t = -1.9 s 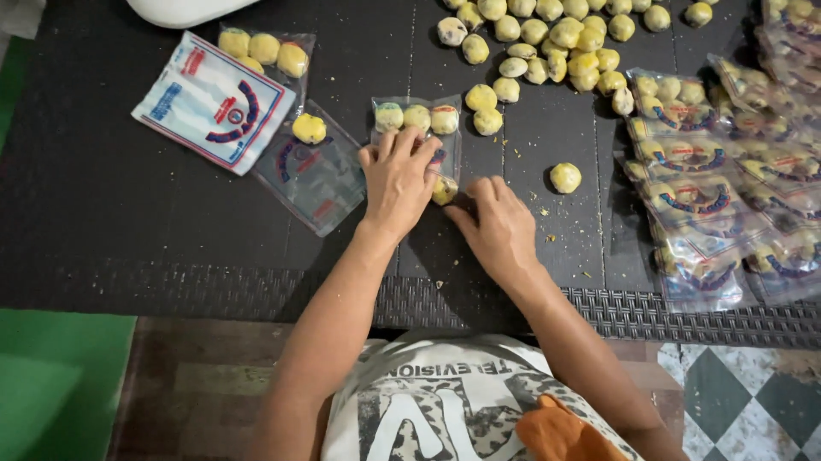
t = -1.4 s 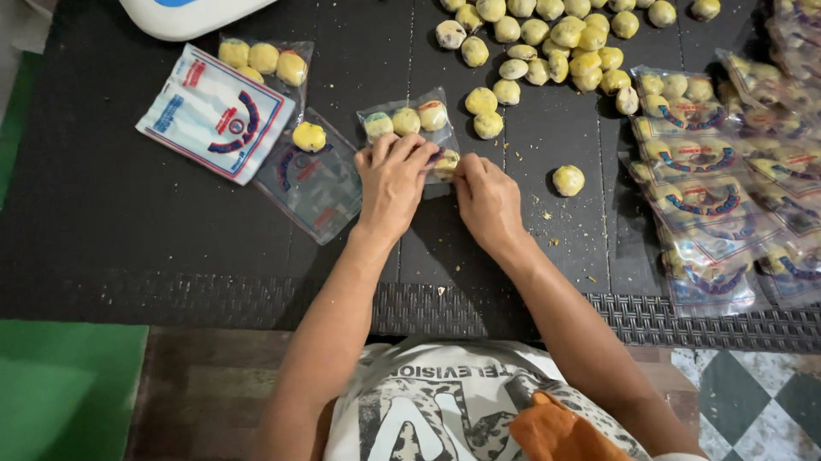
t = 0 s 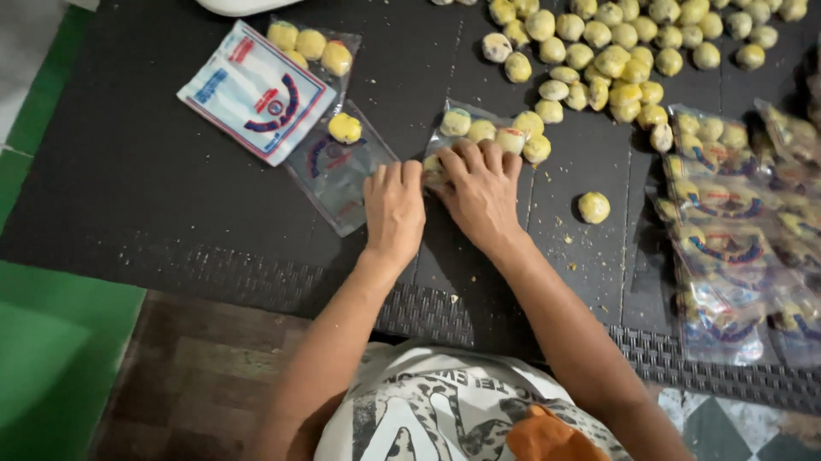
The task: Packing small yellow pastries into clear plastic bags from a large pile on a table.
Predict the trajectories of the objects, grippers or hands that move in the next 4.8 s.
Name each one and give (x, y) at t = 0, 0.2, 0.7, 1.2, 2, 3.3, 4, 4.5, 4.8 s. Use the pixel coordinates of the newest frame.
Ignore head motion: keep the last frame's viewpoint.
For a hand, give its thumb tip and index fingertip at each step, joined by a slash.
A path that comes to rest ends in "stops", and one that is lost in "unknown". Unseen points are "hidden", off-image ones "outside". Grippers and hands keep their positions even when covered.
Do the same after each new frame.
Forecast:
clear plastic pastry bag: (477, 149) (468, 146) (472, 147) (482, 153) (470, 156) (451, 151) (443, 147) (461, 141) (479, 136)
round yellow pastry: (536, 149) (536, 149) (536, 149) (536, 149) (536, 149) (506, 201) (474, 182) (480, 179) (488, 162)
left hand: (419, 177)/(415, 183) (411, 178)/(418, 185) (419, 189)/(423, 180) (449, 187)/(442, 154) (449, 192)/(461, 159) (474, 166)/(476, 151) (455, 182)/(471, 155) (483, 199)/(487, 156) (479, 176)/(491, 148)
right hand: (439, 192)/(444, 155) (433, 184)/(443, 151) (454, 191)/(457, 146) (482, 204)/(495, 198) (487, 243)/(485, 223) (491, 207)/(509, 186) (491, 180)/(509, 171) (495, 187)/(504, 182) (486, 195)/(492, 193)

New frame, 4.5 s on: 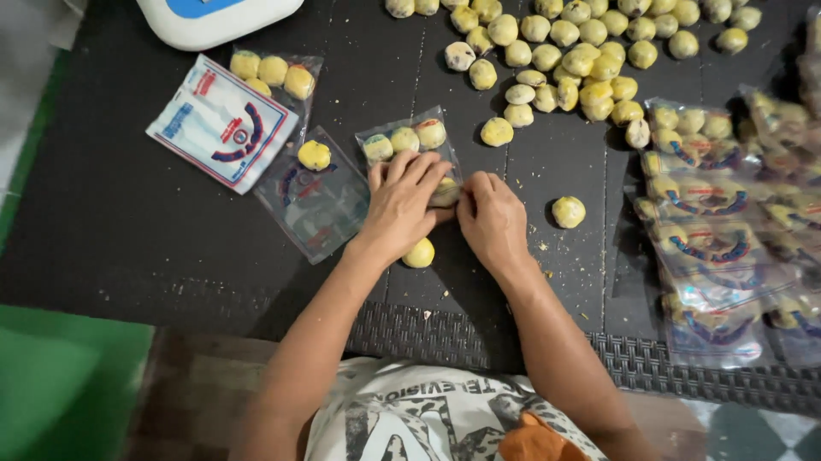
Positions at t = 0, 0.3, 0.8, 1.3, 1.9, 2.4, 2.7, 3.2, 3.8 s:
clear plastic pastry bag: (410, 160) (417, 155) (426, 159) (420, 151) (413, 148) (417, 155) (536, 161) (689, 117) (694, 117)
clear plastic pastry bag: (314, 196) (314, 196) (314, 196) (314, 196) (314, 196) (314, 196) (317, 188) (328, 193) (328, 187)
round yellow pastry: (418, 252) (418, 252) (418, 252) (418, 252) (418, 252) (418, 252) (418, 252) (418, 252) (445, 177)
round yellow pastry: (444, 192) (449, 175) (452, 163) hidden hidden hidden hidden hidden hidden
left hand: (448, 213)/(448, 170) (444, 190)/(452, 161) (411, 203)/(391, 152) (375, 187)/(368, 183) (373, 195)/(377, 187) (395, 178)/(406, 171) (350, 201)/(364, 194) (349, 233)/(327, 211) (330, 227)/(325, 224)
right hand: (462, 199)/(471, 193) (455, 207)/(461, 204) (455, 209)/(460, 202) (386, 191)/(383, 167) (405, 188)/(417, 165) (415, 184)/(417, 181) (586, 123)/(569, 124) (535, 428)/(542, 448) (431, 199)/(422, 173)

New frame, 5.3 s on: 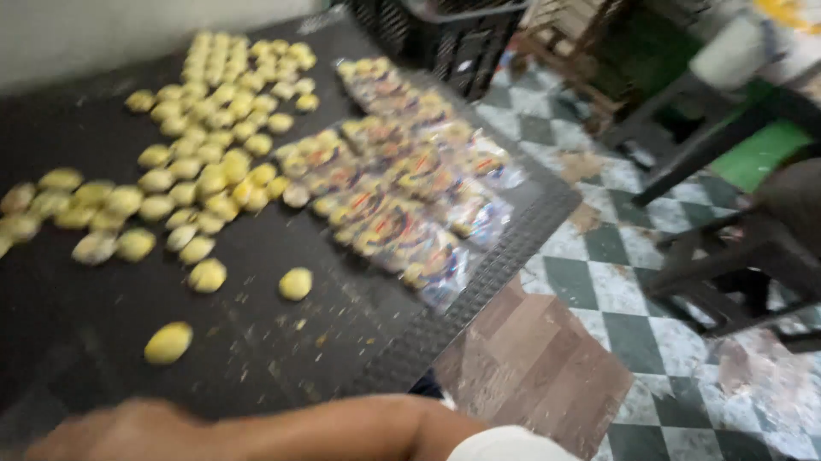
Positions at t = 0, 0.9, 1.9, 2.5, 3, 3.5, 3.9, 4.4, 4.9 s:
clear plastic pastry bag: hidden (176, 414) (145, 369) (129, 365) (110, 375) (110, 382) (101, 386) (108, 374) (113, 379)
round yellow pastry: (168, 343) (198, 332) hidden hidden hidden hidden hidden (108, 388) (90, 372)
round yellow pastry: (207, 275) (207, 275) (210, 271) hidden hidden hidden hidden (129, 358) (116, 345)
round yellow pastry: (196, 250) (196, 250) (196, 250) (196, 250) (200, 272) (203, 354) (177, 344) (155, 339) (133, 323)
left hand: (147, 402)/(137, 400) (222, 429)/(215, 433) (198, 374)/(169, 350) (171, 367)/(143, 346) (172, 371)/(148, 356) (162, 385)/(149, 365) (172, 393)/(148, 369) (103, 418)/(100, 417) (100, 438)/(47, 404)
right hand: outside/(27, 460) (193, 354)/(188, 327) (221, 289)/(210, 274) (205, 367)/(195, 350) (204, 287)/(192, 268) (211, 373)/(197, 344) (188, 360)/(183, 350) (188, 362)/(167, 360) (183, 359)/(117, 334)

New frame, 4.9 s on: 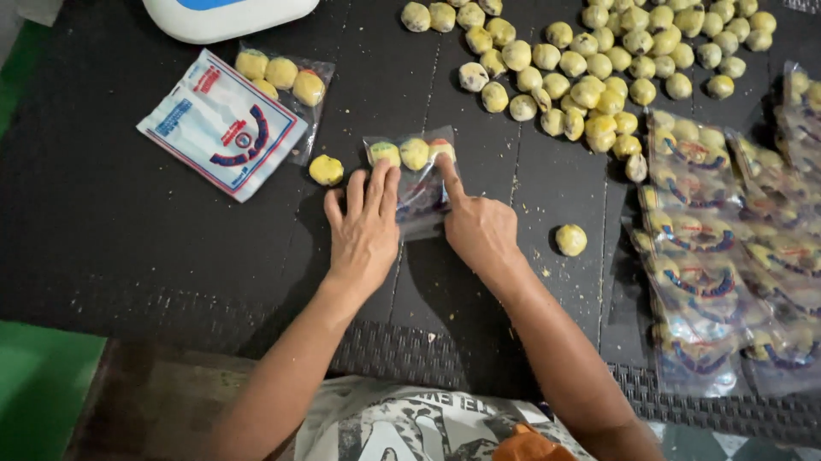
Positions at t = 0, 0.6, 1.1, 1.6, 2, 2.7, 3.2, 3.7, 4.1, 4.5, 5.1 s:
clear plastic pastry bag: (413, 182) (414, 169) (406, 179) (419, 211) (417, 207) (406, 202) (405, 207) (401, 209) (403, 212) (398, 203) (389, 200)
round yellow pastry: (384, 155) (368, 189) (368, 189) (368, 189) (368, 189) (368, 189) (368, 189) (368, 189) (368, 189) (368, 189) (355, 179)
round yellow pastry: (414, 154) (396, 176) (396, 176) (396, 176) (396, 176) (396, 176) (396, 176) (396, 176) (396, 176) (396, 176) (385, 170)
round yellow pastry: (441, 151) (422, 167) (422, 167) (422, 167) (422, 167) (422, 167) (422, 167) (422, 167) (422, 167) (422, 167) (412, 165)
handful of yellow pastries: (441, 17) (435, 8) (462, 92) hidden hidden hidden hidden hidden hidden hidden hidden
round yellow pastry: hidden hidden (423, 107) (457, 256) hidden hidden hidden hidden hidden hidden hidden
round yellow pastry: hidden hidden hidden (481, 145) (477, 144) (432, 262) (432, 262) (427, 266) (430, 250) (421, 236) (407, 215)
round yellow pastry: hidden hidden hidden (466, 114) (466, 114) (466, 114) (458, 115) (455, 124) (459, 260) (449, 233) (432, 224)
left hand: (387, 216)/(393, 168) (401, 212)/(417, 167) (396, 218)/(405, 178) (436, 243)/(427, 211) (435, 247)/(434, 213) (422, 238)/(423, 207) (430, 242)/(425, 213) (446, 269)/(437, 224) (439, 252)/(436, 219) (433, 252)/(434, 229) (404, 226)/(403, 208)
right hand: (458, 213)/(445, 155) (418, 20)/outside (430, 125)/(431, 92) (451, 273)/(469, 253) (469, 161)/(479, 139) (456, 236)/(467, 228) (462, 113)/(464, 100) (456, 129)/(469, 119) (460, 268)/(466, 260) (459, 240)/(465, 215) (449, 230)/(450, 228)

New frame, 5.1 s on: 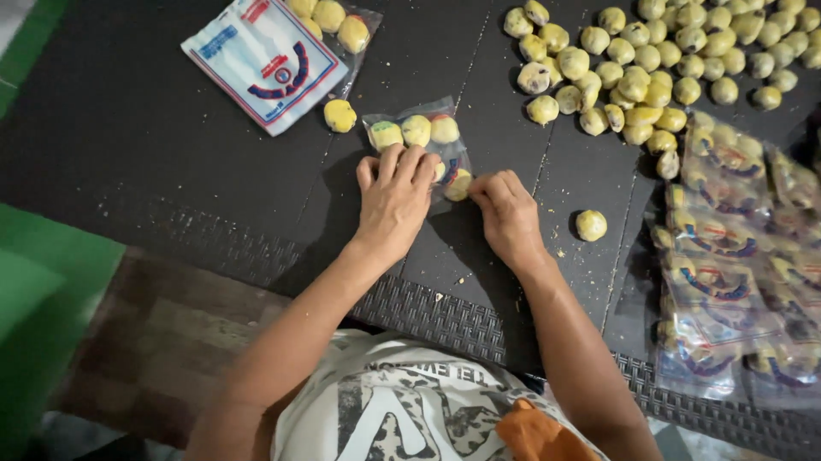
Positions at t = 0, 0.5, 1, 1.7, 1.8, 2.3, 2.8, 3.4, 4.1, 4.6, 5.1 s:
clear plastic pastry bag: (418, 154) (426, 148) (443, 154) (449, 140) (447, 138) (439, 137) (427, 136) (429, 138) (435, 141) (432, 134) (439, 137)
round yellow pastry: (385, 136) (386, 135) (411, 121) (414, 118) (414, 116) (409, 120) (406, 118) (406, 118) (406, 118) (403, 112) (414, 112)
round yellow pastry: (416, 131) (417, 130) (443, 124) (445, 116) (446, 115) (440, 116) (435, 115) (435, 115) (435, 115) (433, 109) (443, 115)
round yellow pastry: (444, 128) (446, 129) (471, 132) (473, 120) (473, 119) (468, 120) (460, 119) (460, 119) (460, 119) (458, 116) (470, 125)
round yellow pastry: (435, 169) (442, 163) (449, 158) (465, 150) (465, 148) hidden hidden hidden hidden hidden hidden
round yellow pastry: (457, 184) (464, 178) (473, 172) (484, 162) (485, 159) (472, 193) (460, 226) (454, 218) (476, 191) (472, 156) (473, 155)
left hand: (429, 182)/(432, 162) (445, 192)/(463, 156) (431, 188)/(442, 142) (446, 182)/(462, 140) (447, 183)/(464, 140) (446, 156)/(453, 142) (430, 158)/(441, 136) (440, 171)/(448, 141) (450, 165)/(449, 150) (441, 158)/(449, 144) (461, 158)/(471, 151)
right hand: (473, 194)/(474, 191) (474, 200)/(477, 193) (480, 206)/(482, 201) (471, 186)/(487, 175) (478, 192)/(488, 184) (460, 183)/(477, 155) (464, 182)/(475, 162) (457, 194)/(476, 176) (461, 204)/(497, 187) (464, 175)/(477, 166) (472, 189)/(469, 183)

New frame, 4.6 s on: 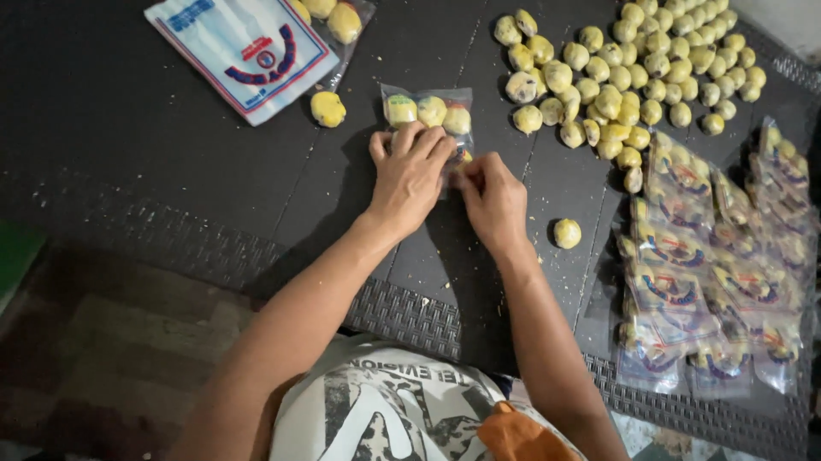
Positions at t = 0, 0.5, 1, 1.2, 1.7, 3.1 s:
clear plastic pastry bag: (428, 136) (436, 140) (447, 150) (445, 146) (476, 175) hidden
round yellow pastry: (400, 110) (413, 112) (427, 108) (422, 111) (452, 167) hidden
round yellow pastry: (431, 110) (442, 117) (455, 118) (452, 119) (483, 166) hidden
round yellow pastry: (457, 119) (468, 130) (479, 134) (479, 132) (514, 170) hidden
left hand: (438, 161)/(448, 148) (458, 163)/(469, 157) (439, 162)/(451, 149) (424, 179)/(436, 172) (447, 189)/(454, 182) (584, 66)/(584, 36)
right hand: (456, 179)/(470, 171) (464, 194)/(463, 188) (465, 197)/(466, 190) (462, 198)/(466, 189) (483, 192)/(479, 186) (632, 29)/(661, 16)

